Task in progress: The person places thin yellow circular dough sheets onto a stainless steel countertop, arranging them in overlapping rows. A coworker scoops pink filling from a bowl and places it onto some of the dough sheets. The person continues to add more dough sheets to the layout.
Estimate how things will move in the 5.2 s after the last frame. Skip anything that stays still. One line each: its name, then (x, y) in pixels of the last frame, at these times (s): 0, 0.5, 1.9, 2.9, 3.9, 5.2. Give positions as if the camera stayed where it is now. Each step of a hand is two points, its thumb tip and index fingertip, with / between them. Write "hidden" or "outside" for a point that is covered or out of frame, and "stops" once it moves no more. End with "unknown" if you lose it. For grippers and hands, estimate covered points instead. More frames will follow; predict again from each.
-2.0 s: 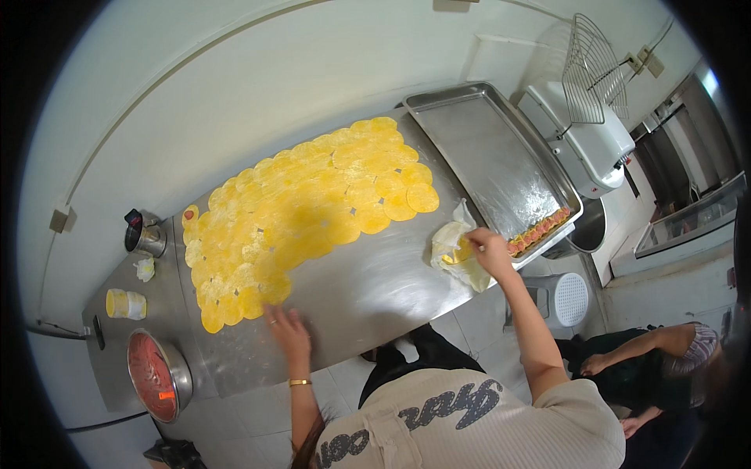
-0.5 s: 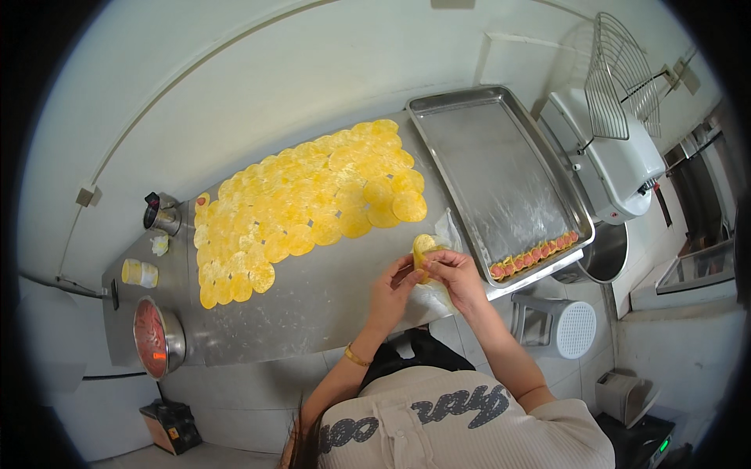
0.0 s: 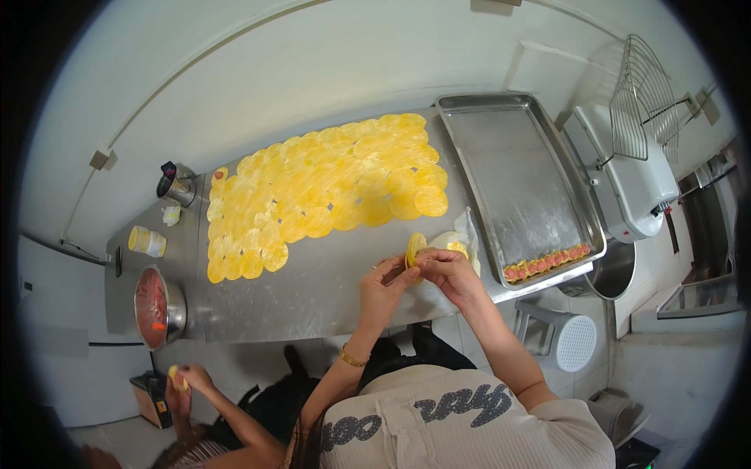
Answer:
first stack of yellow dough sheets: (415, 251) (381, 266) (299, 314) (286, 292) (307, 299) (321, 295)
round yellow dough sheet: hidden hidden hidden (302, 259) (328, 245) (319, 247)
left hand: (414, 270)/(409, 256) (377, 279)/(377, 272) (286, 322)/(291, 316) (275, 305)/(279, 300) (293, 304)/(299, 302) (307, 297)/(314, 294)
right hand: (423, 261)/(419, 260) (391, 271)/(388, 271) (314, 270)/(311, 260) (318, 244)/(315, 242) (339, 261)/(336, 254) (372, 239)/(375, 229)

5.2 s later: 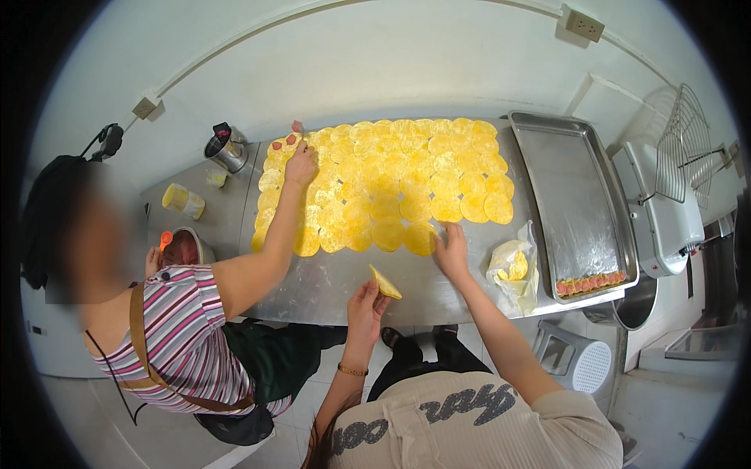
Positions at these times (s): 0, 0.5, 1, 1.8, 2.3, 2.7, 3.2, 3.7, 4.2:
first stack of yellow dough sheets: (385, 283) (396, 275) (401, 268) (408, 269) (419, 259) (429, 260) (425, 266) (442, 266) (450, 254)
round yellow dough sheet: hidden hidden hidden hidden hidden (444, 251) (474, 234) stops
left hand: (372, 283)/(377, 281) (382, 277)/(388, 275) (392, 269)/(397, 269) (393, 269)/(396, 267) (411, 262)/(416, 262) (414, 262)/(419, 260) (412, 265)/(418, 263) (432, 265)/(437, 265) (428, 257)/(436, 251)
right hand: (436, 235)/(441, 226) (416, 263)/(418, 253) (409, 269)/(406, 268) (453, 249)/(453, 237) (427, 267)/(428, 257) (458, 242)/(452, 243) (474, 258)/(476, 235) (462, 268)/(466, 252) (502, 231)/(497, 228)

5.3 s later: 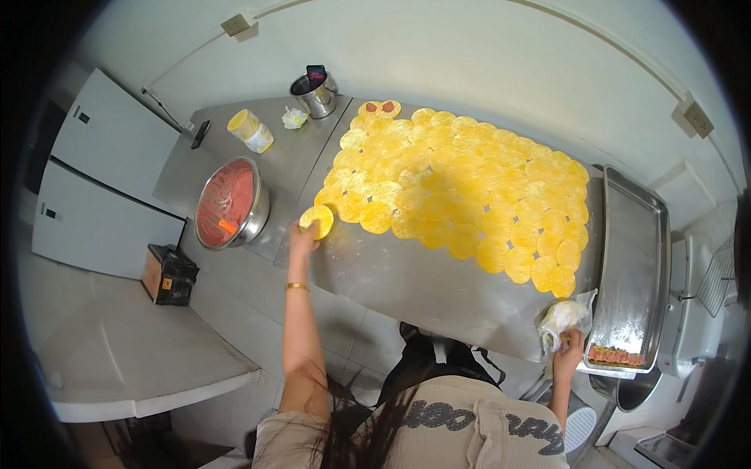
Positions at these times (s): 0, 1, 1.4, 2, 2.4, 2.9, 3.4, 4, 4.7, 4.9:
second stack of yellow dough sheets: hidden hidden (590, 315) (530, 301) (456, 298) (330, 287) (316, 308) (333, 308) (339, 276) (329, 276)
round yellow dough sheet: hidden hidden hidden hidden hidden (366, 257) (354, 230) (348, 225) stops
left hand: (314, 224)/(305, 219) (364, 240)/(359, 227) (535, 333)/(541, 318) (523, 321)/(518, 311) (454, 314)/(450, 308) (322, 295)/(323, 293) (305, 315)/(309, 313) (322, 314)/(326, 312) (332, 281)/(336, 282) (321, 281)/(325, 282)
right hand: (563, 343)/(568, 334) (563, 334)/(565, 330) (593, 324)/(593, 318) (532, 315)/(530, 311) (465, 307)/(463, 305) (387, 240)/(381, 237) (360, 256)/(356, 243) (352, 251)/(350, 241) (352, 275)/(351, 269) (374, 240)/(374, 238)

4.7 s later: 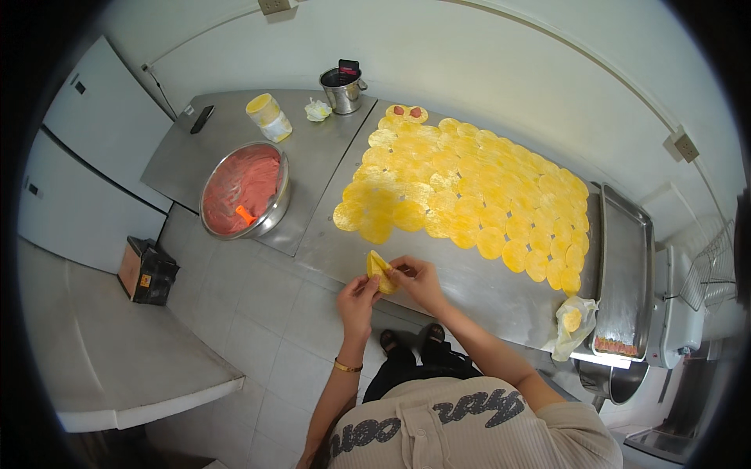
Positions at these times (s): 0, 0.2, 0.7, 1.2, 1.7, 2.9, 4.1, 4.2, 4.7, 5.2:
second stack of yellow dough sheets: (379, 272) (369, 271) (379, 275) (400, 267) (415, 273) (417, 281) (425, 281) (426, 276) (417, 282) (433, 277)
round yellow dough sheet: hidden hidden hidden hidden hidden hidden (436, 277) (446, 266) (454, 260) (462, 259)
left hand: (373, 277)/(374, 278) (362, 276)/(363, 278) (370, 278)/(371, 278) (389, 274)/(393, 271) (408, 276)/(411, 274) (407, 283)/(412, 283) (416, 279)/(418, 279) (412, 279)/(414, 279) (409, 280)/(411, 282) (424, 280)/(427, 280)
right hand: (392, 271)/(391, 266) (410, 238)/(408, 237) (408, 266)/(406, 249) (407, 279)/(411, 268) (426, 277)/(425, 272) (428, 280)/(431, 272) (451, 269)/(444, 268) (462, 258)/(455, 256) (469, 264)/(474, 257) (439, 287)/(442, 279)

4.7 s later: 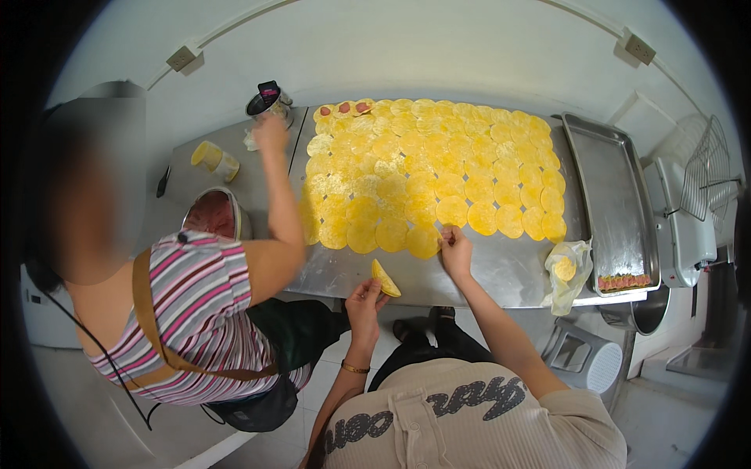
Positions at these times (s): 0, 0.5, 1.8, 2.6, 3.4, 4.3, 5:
second stack of yellow dough sheets: (385, 279) (397, 271) (397, 281) (448, 270) (421, 285) (430, 287) (465, 285)
plastic bag of dough sheets: (567, 272) (567, 272) (567, 272) (567, 272) (567, 272) (567, 272) (580, 280)
round yellow dough sheet: hidden hidden hidden (471, 268) (466, 258) (492, 249) (493, 249)
left hand: (376, 281)/(380, 281) (390, 276)/(394, 275) (386, 282)/(391, 282) (433, 268)/(437, 270) (408, 282)/(413, 278) (412, 288)/(417, 282) (448, 282)/(454, 280)
right hand: (441, 240)/(444, 232) (405, 280)/(407, 271) (462, 263)/(460, 250) (477, 254)/(472, 254) (462, 278)/(460, 270) (497, 251)/(498, 239) (546, 279)/(551, 265)

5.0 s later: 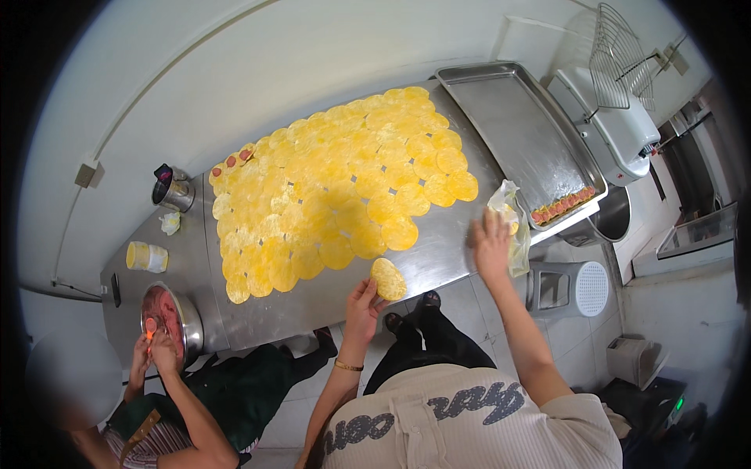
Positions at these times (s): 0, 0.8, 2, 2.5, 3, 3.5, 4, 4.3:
second stack of yellow dough sheets: (388, 279) (406, 260) (415, 260) (391, 264) (402, 262) (418, 243) (417, 258) (419, 250)
round yellow dough sheet: hidden hidden hidden hidden hidden (435, 222) (449, 217) (449, 217)
left hand: (370, 283)/(376, 278) (395, 266)/(399, 262) (409, 263)/(405, 261) (378, 269)/(379, 265) (390, 265)/(392, 262) (405, 252)/(406, 250) (407, 258)/(410, 257) (415, 254)/(419, 252)
right hand: (476, 238)/(474, 222) (411, 266)/(410, 255) (424, 252)/(421, 253) (442, 215)/(440, 206) (431, 246)/(429, 233) (447, 212)/(442, 213) (440, 245)/(441, 236) (430, 256)/(429, 247)

